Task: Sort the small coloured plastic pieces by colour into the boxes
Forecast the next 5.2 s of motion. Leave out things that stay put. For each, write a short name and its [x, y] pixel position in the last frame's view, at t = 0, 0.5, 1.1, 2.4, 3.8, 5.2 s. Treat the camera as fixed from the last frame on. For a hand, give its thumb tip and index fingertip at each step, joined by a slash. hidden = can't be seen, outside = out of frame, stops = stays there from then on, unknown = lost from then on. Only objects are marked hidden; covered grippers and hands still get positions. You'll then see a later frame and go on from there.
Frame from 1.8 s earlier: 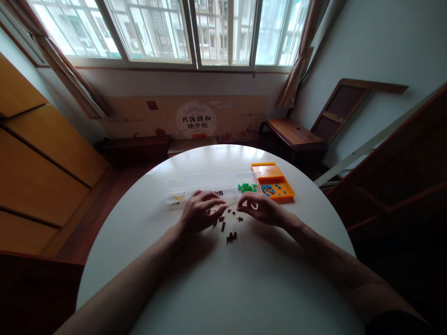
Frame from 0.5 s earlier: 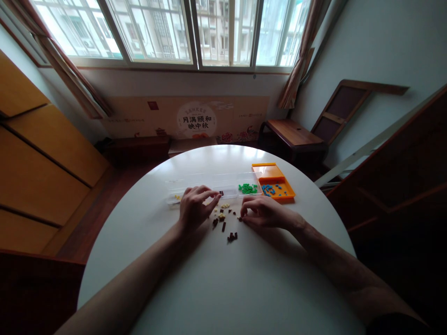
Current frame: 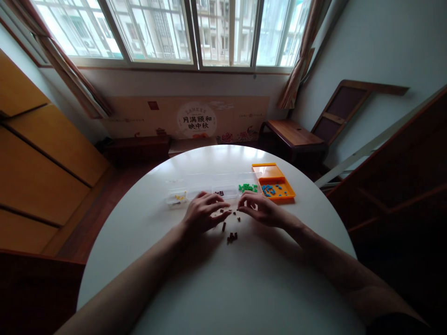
small dark brown plastic piece: [237, 209] [234, 210] [216, 193] hidden hidden hidden
left hand: [229, 211]/[229, 208] [231, 216]/[234, 215] [215, 193]/[215, 193] [229, 214]/[232, 212] [230, 214]/[230, 208] [218, 192]/[217, 193]
right hand: [239, 211]/[240, 212] [235, 214]/[236, 215] [242, 223]/[240, 218] [233, 212]/[233, 213] [234, 209]/[234, 211] [235, 213]/[233, 214]

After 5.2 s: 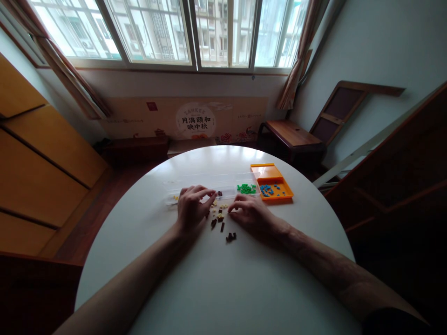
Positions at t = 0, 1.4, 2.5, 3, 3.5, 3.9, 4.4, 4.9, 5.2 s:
clump of dark brown plastic pieces: [230, 237] [230, 237] [230, 237] [230, 237] [230, 237] [228, 227] [224, 214] [221, 214] [219, 215]
left hand: [215, 193]/[215, 194] [223, 203]/[222, 202] [214, 195]/[215, 196] [210, 194]/[211, 197] [207, 194]/[208, 197] [207, 195]/[207, 198] [214, 204]/[215, 205] [211, 221]/[214, 221] [210, 218]/[208, 223]
right hand: [232, 214]/[230, 214] [232, 212]/[232, 207] [232, 234]/[231, 233] [229, 196]/[230, 197] [222, 223]/[221, 213] [216, 234]/[219, 229] [226, 212]/[222, 209] [226, 215]/[225, 212] [226, 214]/[225, 213]

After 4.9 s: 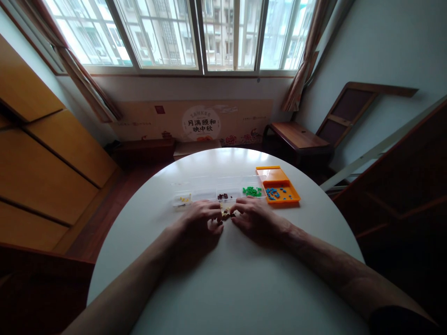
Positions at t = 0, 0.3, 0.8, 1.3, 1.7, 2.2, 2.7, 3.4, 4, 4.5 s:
chunky dark brown plastic piece: [218, 224] [217, 223] [213, 227] [213, 227] [213, 227] [213, 227] [213, 227] [214, 227] [228, 214] [229, 214]
flat dark brown plastic piece: hidden hidden hidden hidden hidden [226, 213] [227, 213] [235, 191] stops
left hand: [219, 224]/[222, 223] [218, 221]/[216, 226] [210, 229]/[210, 227] [205, 232]/[206, 231] [209, 226]/[210, 227] [225, 216]/[225, 218] [227, 218]/[226, 217] [214, 229]/[214, 230] [228, 215]/[227, 217] [227, 218]/[228, 216]
right hand: [234, 218]/[233, 215] [234, 217]/[233, 216] [234, 212]/[234, 212] [240, 194]/[240, 195] [240, 199]/[238, 199] [228, 218]/[226, 215] [228, 218]/[228, 218] [242, 197]/[239, 198] [230, 217]/[230, 215] [231, 215]/[230, 216]

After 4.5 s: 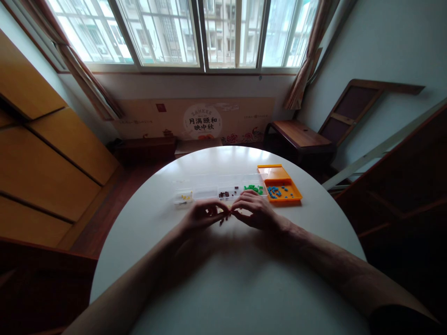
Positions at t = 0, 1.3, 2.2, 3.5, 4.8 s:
right hand: [232, 213]/[232, 213] [231, 215]/[232, 213] [233, 212]/[233, 211] [237, 211]/[237, 213] [242, 199]/[237, 200]

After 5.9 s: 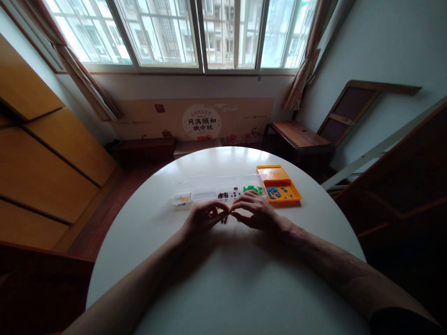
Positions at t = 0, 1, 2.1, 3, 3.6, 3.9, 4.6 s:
left hand: [229, 214]/[228, 214] [224, 223]/[226, 219] [226, 214]/[226, 212] [223, 220]/[220, 219] [223, 217]/[226, 216] [225, 217]/[227, 216] [224, 210]/[225, 209]
right hand: [233, 214]/[230, 213] [240, 201]/[237, 201] [232, 214]/[232, 212] [240, 202]/[238, 202] [238, 204]/[236, 204] [236, 208]/[235, 207] [234, 209]/[235, 211]

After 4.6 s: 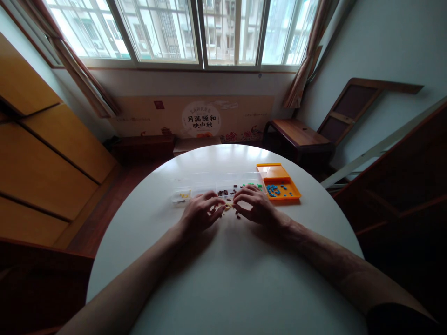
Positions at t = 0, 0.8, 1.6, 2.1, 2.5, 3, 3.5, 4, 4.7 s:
small dark brown plastic piece: hidden hidden hidden hidden [212, 212] [213, 211] [215, 207] [227, 210] [237, 192]
left hand: [223, 206]/[224, 206] [220, 208]/[223, 208] [224, 206]/[225, 205] [218, 204]/[218, 202] [211, 214]/[209, 210] [213, 212]/[211, 213] [214, 208]/[213, 210] [224, 212]/[223, 213] [211, 211]/[212, 212]
right hand: [234, 205]/[234, 207] [234, 205]/[233, 205] [231, 211]/[231, 206] [238, 195]/[238, 196] [241, 191]/[241, 188] [242, 195]/[239, 194] [236, 204]/[234, 201] [230, 214]/[229, 215] [239, 193]/[240, 194]

